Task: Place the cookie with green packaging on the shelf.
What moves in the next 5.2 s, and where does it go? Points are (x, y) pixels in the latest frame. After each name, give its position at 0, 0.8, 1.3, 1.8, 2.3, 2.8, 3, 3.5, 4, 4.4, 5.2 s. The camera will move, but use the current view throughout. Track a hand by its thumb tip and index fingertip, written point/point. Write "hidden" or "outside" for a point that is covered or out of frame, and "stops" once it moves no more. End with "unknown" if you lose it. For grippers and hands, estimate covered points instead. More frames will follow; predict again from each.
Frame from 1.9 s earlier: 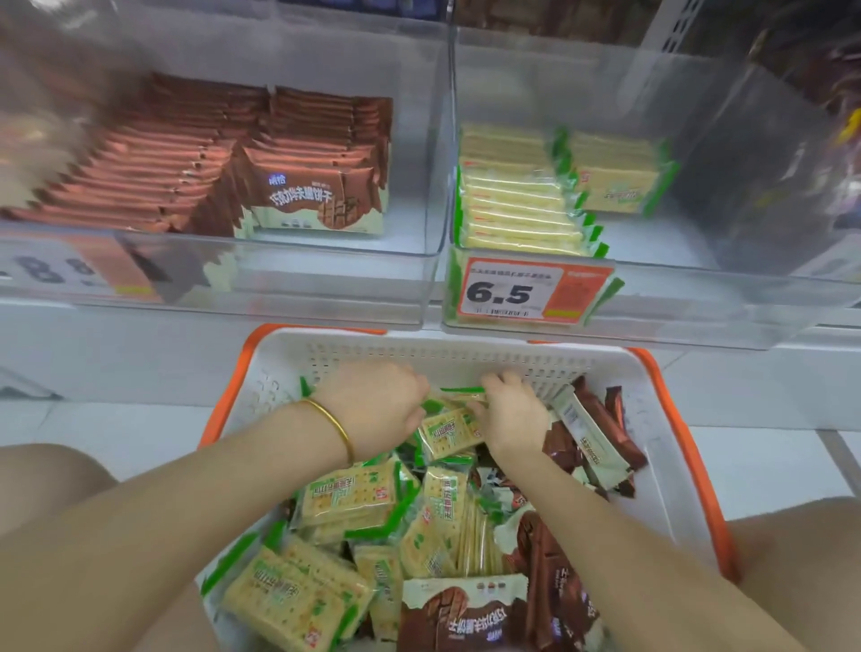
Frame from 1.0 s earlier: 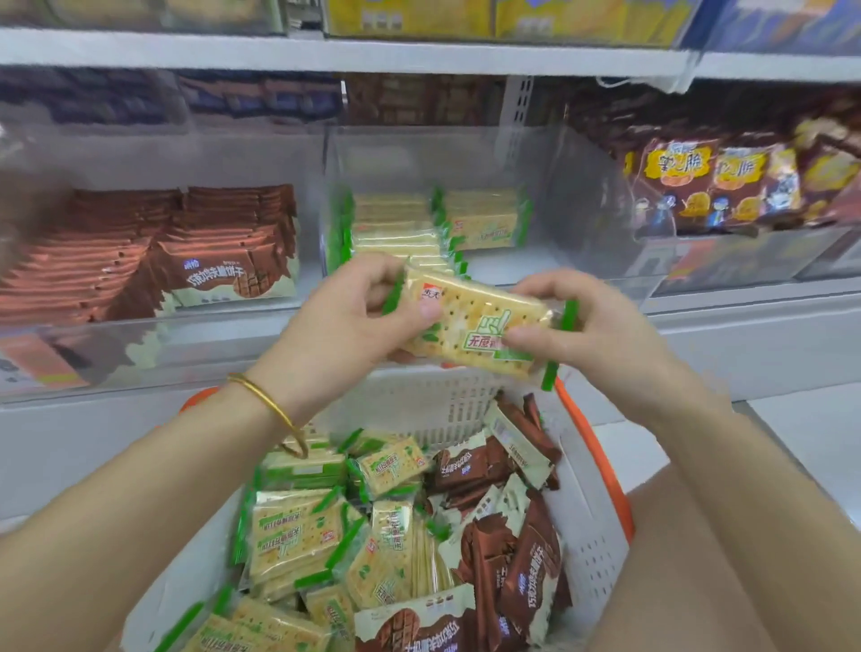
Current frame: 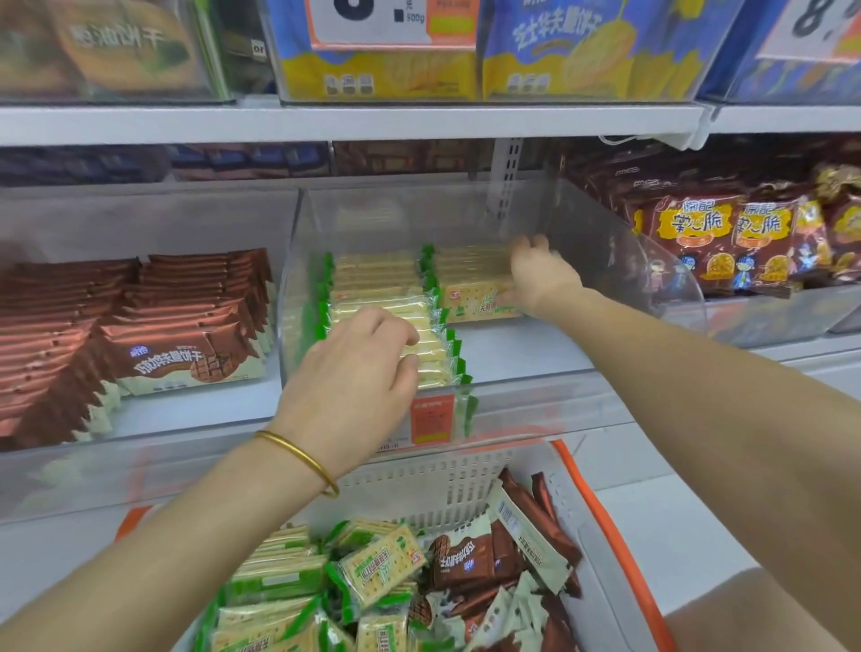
green-edged cracker packet: (381, 565) (373, 570) (359, 561) (436, 565) (527, 289) (482, 302) (481, 304) (488, 317) stops
green-edged cracker packet: (382, 635) (382, 635) (382, 635) (382, 635) (382, 635) (382, 635) (382, 635) (382, 635) outside (397, 609) (548, 293)
left hand: (413, 343)/(420, 325) (317, 534)/(326, 522) (326, 554)/(323, 536) (406, 586)/(419, 554) (433, 360)/(414, 316) (432, 354)/(421, 346) (430, 353)/(422, 343) (398, 420)/(413, 396) (323, 577)/(333, 562) (342, 577)/(349, 541) (411, 334)/(407, 280)
right hand: (496, 300)/(519, 247) (398, 574)/(374, 523) (382, 570)/(397, 545) (519, 537)/(534, 475) (546, 301)/(568, 267) (512, 305)/(527, 269) (504, 312)/(530, 258) (498, 270)/(522, 241) (372, 648)/(370, 571) (395, 598)/(412, 571) (582, 284)/(605, 263)

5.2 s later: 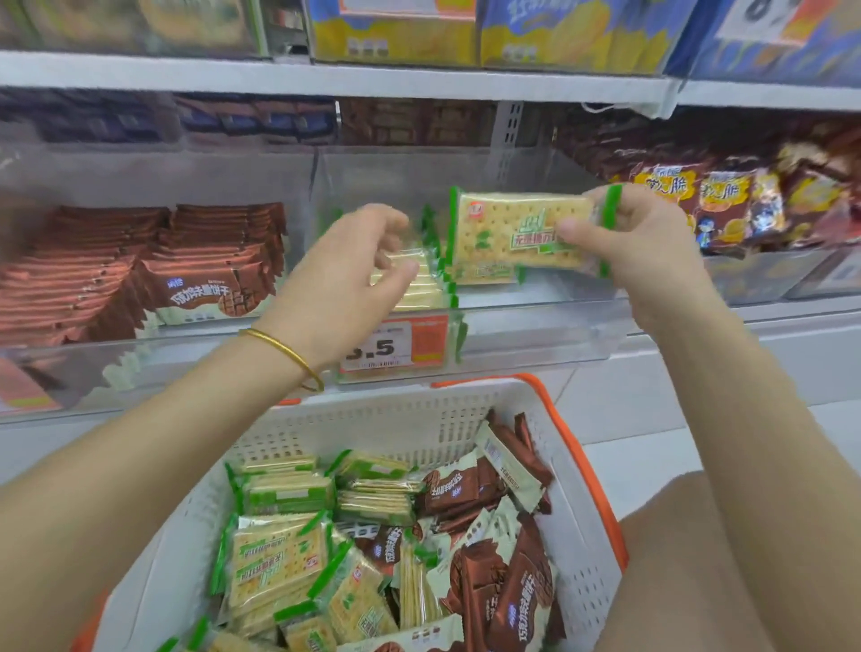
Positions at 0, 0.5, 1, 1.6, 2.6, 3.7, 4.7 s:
green-edged cracker packet: (529, 234) (483, 266) (484, 269) (481, 280) (481, 280) hidden hidden
green-edged cracker packet: (354, 596) (354, 596) (354, 596) (354, 596) (384, 486) (497, 274) (494, 280)
left hand: (414, 257)/(412, 216) (432, 280)/(420, 280) (433, 279)/(422, 274) (313, 460)/(315, 467) (369, 482)/(375, 480) (422, 295)/(412, 313) (380, 363)/(390, 363)
right hand: (556, 225)/(575, 207) (503, 268)/(521, 248) (502, 275)/(523, 231) (345, 544)/(340, 522) (411, 454)/(408, 431) (509, 271)/(503, 255) (479, 254)/(504, 237)

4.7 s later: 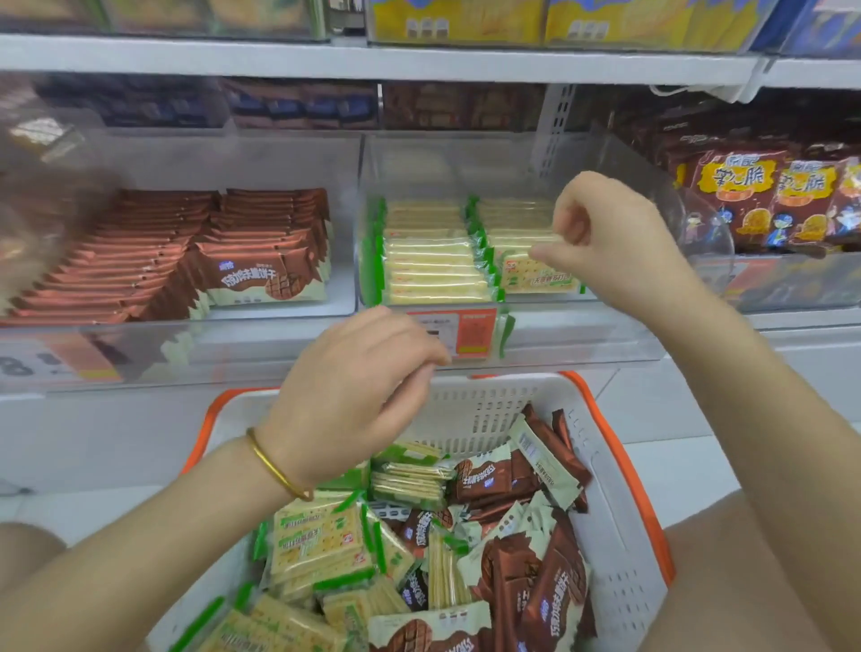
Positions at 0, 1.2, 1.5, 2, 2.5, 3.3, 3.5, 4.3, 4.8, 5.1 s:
green-edged cracker packet: (319, 538) (390, 501) (476, 442) (560, 262) (543, 277) (545, 278) (545, 278) (545, 278) (545, 278) hidden
green-edged cracker packet: hidden (324, 565) (324, 565) (324, 565) (324, 565) (322, 559) (318, 561) (417, 480) (599, 210) (561, 283)
left hand: (431, 357)/(438, 357) (414, 451)/(415, 417) (453, 394)/(451, 379) (486, 276)/(476, 285) (482, 279)/(463, 303) (334, 492)/(328, 483) (324, 503)/(324, 489) (415, 432)/(409, 409) (500, 247)/(499, 212) (497, 291)/(479, 290)
right hand: (532, 247)/(561, 230) (413, 505)/(400, 403) (481, 442)/(477, 419) (560, 252)/(548, 235) (540, 275)/(545, 238) (350, 533)/(374, 522) (357, 557)/(374, 523) (430, 419)/(435, 395) (596, 205)/(597, 181) (549, 278)/(537, 258)

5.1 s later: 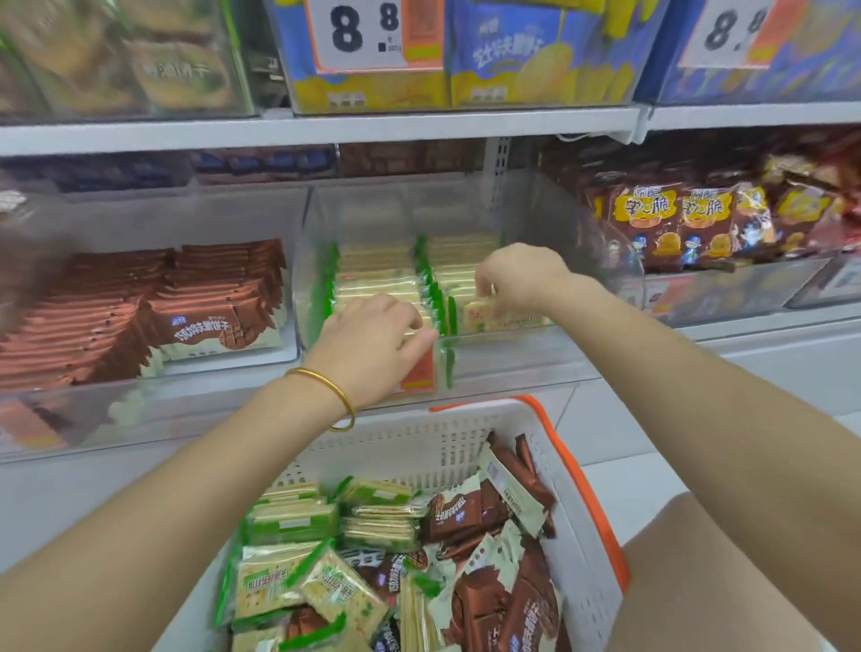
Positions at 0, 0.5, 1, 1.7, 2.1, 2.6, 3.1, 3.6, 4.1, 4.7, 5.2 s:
green-edged cracker packet: (336, 590) (336, 590) (336, 590) (342, 576) (383, 487) (498, 294) (493, 313) (489, 318) (500, 332) stops
green-edged cracker packet: outside outside outside outside outside outside outside outside outside outside (346, 574)
left hand: (433, 326)/(421, 325) (433, 325)/(423, 322) (339, 490)/(348, 487) (314, 522)/(317, 503) (377, 508)/(374, 490) (481, 298)/(482, 269) (426, 299)/(456, 311) (425, 306)/(458, 316) (363, 455)/(396, 457) (303, 595)/(313, 580) (347, 528)/(344, 520)
right hand: (490, 308)/(479, 290) (480, 317)/(474, 287) (378, 479)/(380, 462) (346, 570)/(359, 563) (396, 492)/(391, 483) (515, 301)/(510, 266) (517, 322)/(529, 293) (518, 319)/(527, 294) (406, 410)/(423, 396) (329, 640)/(328, 617) (357, 499)/(358, 501)

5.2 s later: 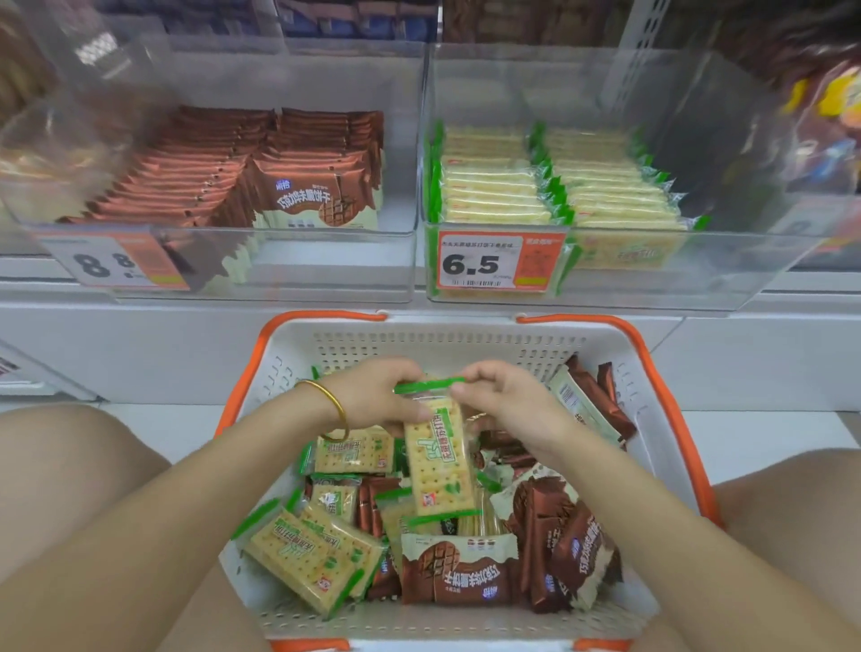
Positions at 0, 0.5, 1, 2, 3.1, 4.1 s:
green-edged cracker packet: (439, 450) (643, 220) (655, 145) (618, 248) (635, 253) hidden
green-edged cracker packet: (352, 452) (352, 452) (352, 452) (352, 452) (364, 455) (678, 188)
left hand: (435, 413)/(431, 405) (570, 202)/(569, 180) (636, 126)/(654, 114) (585, 186)/(615, 185) (344, 451)/(349, 427) (637, 232)/(656, 211)
right hand: (447, 388)/(447, 390) (628, 222)/(616, 212) (710, 115)/(696, 93) (681, 222)/(687, 202) (463, 435)/(465, 431) (671, 203)/(647, 183)

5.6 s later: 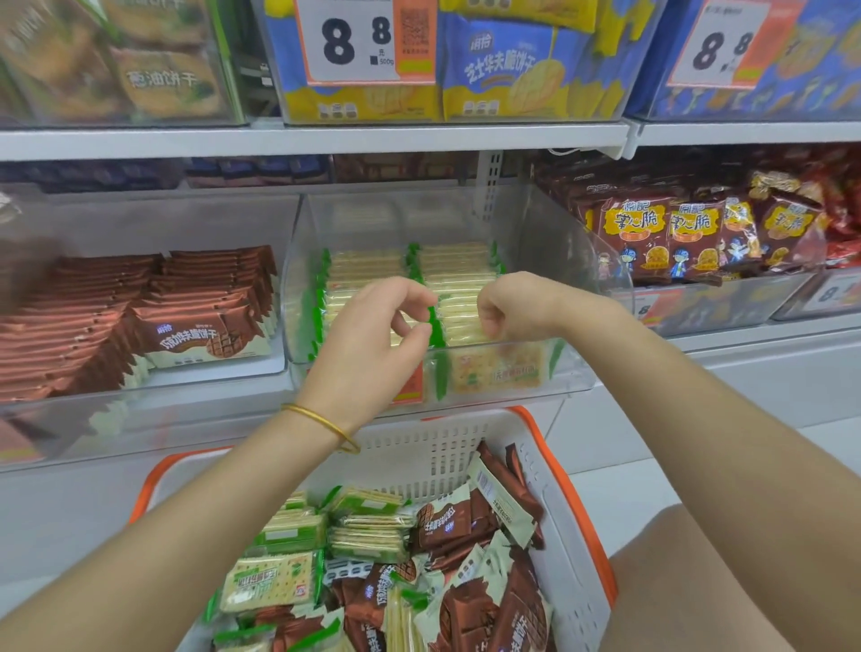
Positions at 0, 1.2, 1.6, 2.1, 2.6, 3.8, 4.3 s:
green-edged cracker packet: (269, 581) (276, 587) (368, 507) (511, 241) (500, 333) stops
left hand: (421, 321)/(439, 300) (255, 584)/(253, 561) (375, 513)/(357, 514) (420, 254)/(417, 230) (470, 312)/(482, 309) (452, 353)/(461, 352) (352, 558)/(359, 555)
right hand: (508, 320)/(489, 332) (365, 547)/(368, 545) (384, 504)/(389, 497) (508, 259)/(507, 220) (508, 333)/(500, 324) (556, 286)/(536, 282) (468, 610)/(448, 576)

